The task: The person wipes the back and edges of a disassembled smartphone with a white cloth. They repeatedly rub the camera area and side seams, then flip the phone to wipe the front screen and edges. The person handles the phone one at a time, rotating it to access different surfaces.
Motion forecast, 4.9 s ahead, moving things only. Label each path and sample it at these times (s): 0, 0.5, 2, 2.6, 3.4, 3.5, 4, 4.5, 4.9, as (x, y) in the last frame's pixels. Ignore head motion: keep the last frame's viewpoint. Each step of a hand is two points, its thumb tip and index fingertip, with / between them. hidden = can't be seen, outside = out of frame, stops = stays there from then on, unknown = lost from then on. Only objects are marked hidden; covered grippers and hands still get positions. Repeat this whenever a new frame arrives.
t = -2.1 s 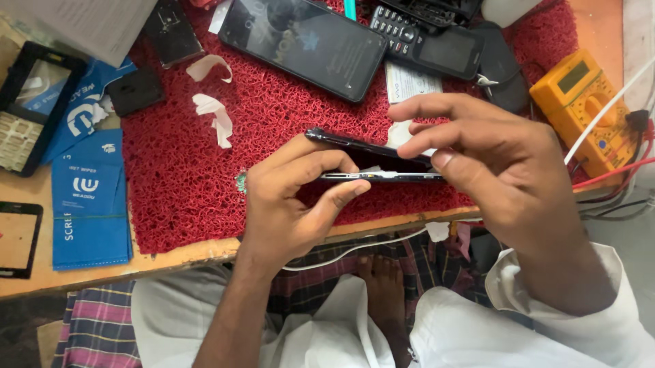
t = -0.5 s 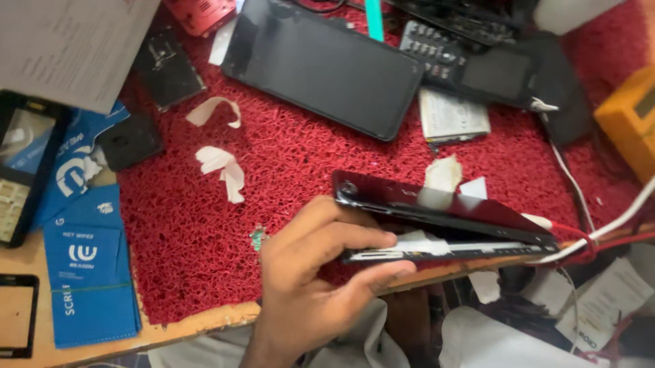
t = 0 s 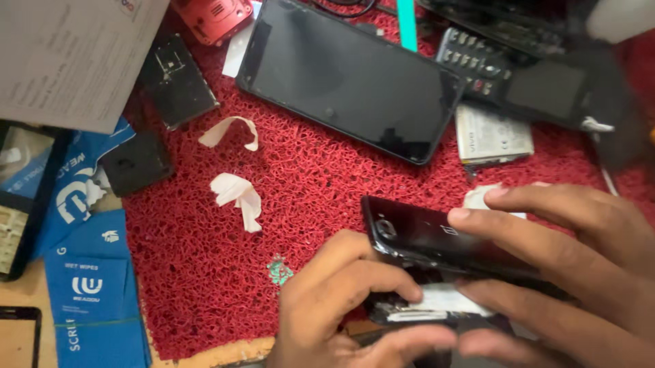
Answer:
black smartphone with loose back cover: (455, 261) (454, 260) (465, 264) (467, 266) (465, 262) (465, 258) (459, 253) (466, 255) (471, 258)
white wiping cloth: (446, 300) (452, 306) (463, 317) (459, 319) (458, 315) (458, 311) (455, 308) (468, 313) (458, 308)
left hand: (454, 340)/(418, 286) (429, 329)/(437, 301) (430, 332)/(448, 319) (412, 338)/(433, 320) (412, 307)/(409, 295) (417, 298)/(413, 287) (414, 299)/(436, 281) (427, 313)/(439, 299) (440, 292)/(443, 278)
right hand: (467, 351)/(470, 282) (466, 329)/(464, 285) (474, 354)/(472, 304) (472, 355)/(475, 303) (471, 355)/(469, 299) (472, 354)/(470, 296) (476, 341)/(468, 290) (468, 339)/(460, 285) (477, 344)/(466, 298)

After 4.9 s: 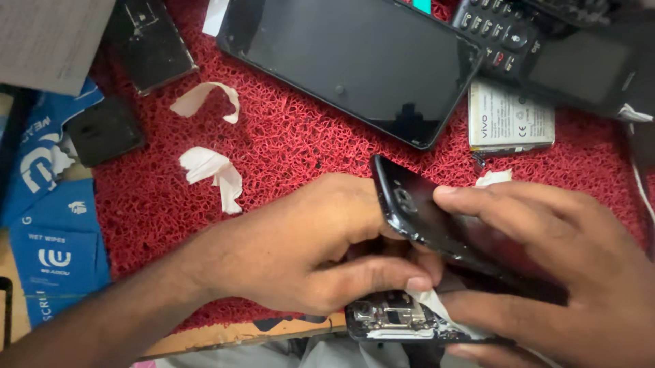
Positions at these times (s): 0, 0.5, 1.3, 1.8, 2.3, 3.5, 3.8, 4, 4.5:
black smartphone with loose back cover: (461, 256) (471, 253) (474, 252) (478, 248) (475, 255) (458, 250) (459, 251) (458, 251) (457, 242)
white wiping cloth: (440, 309) (445, 308) (457, 302) (460, 310) (461, 316) (456, 301) (460, 304) (468, 306) (462, 290)
left hand: (420, 293)/(426, 276) (439, 301)/(439, 273) (429, 249)/(462, 249) outside/(433, 288) outside/(433, 298) (389, 362)/(431, 309) (393, 362)/(435, 308) (393, 361)/(434, 309) (388, 349)/(435, 301)
right hand: (458, 346)/(451, 298) (466, 341)/(452, 305) (477, 346)/(455, 299) (471, 347)/(450, 271) (478, 312)/(449, 272) (479, 315)/(480, 297) (478, 326)/(490, 308) (482, 329)/(499, 312) (500, 310)/(487, 277)

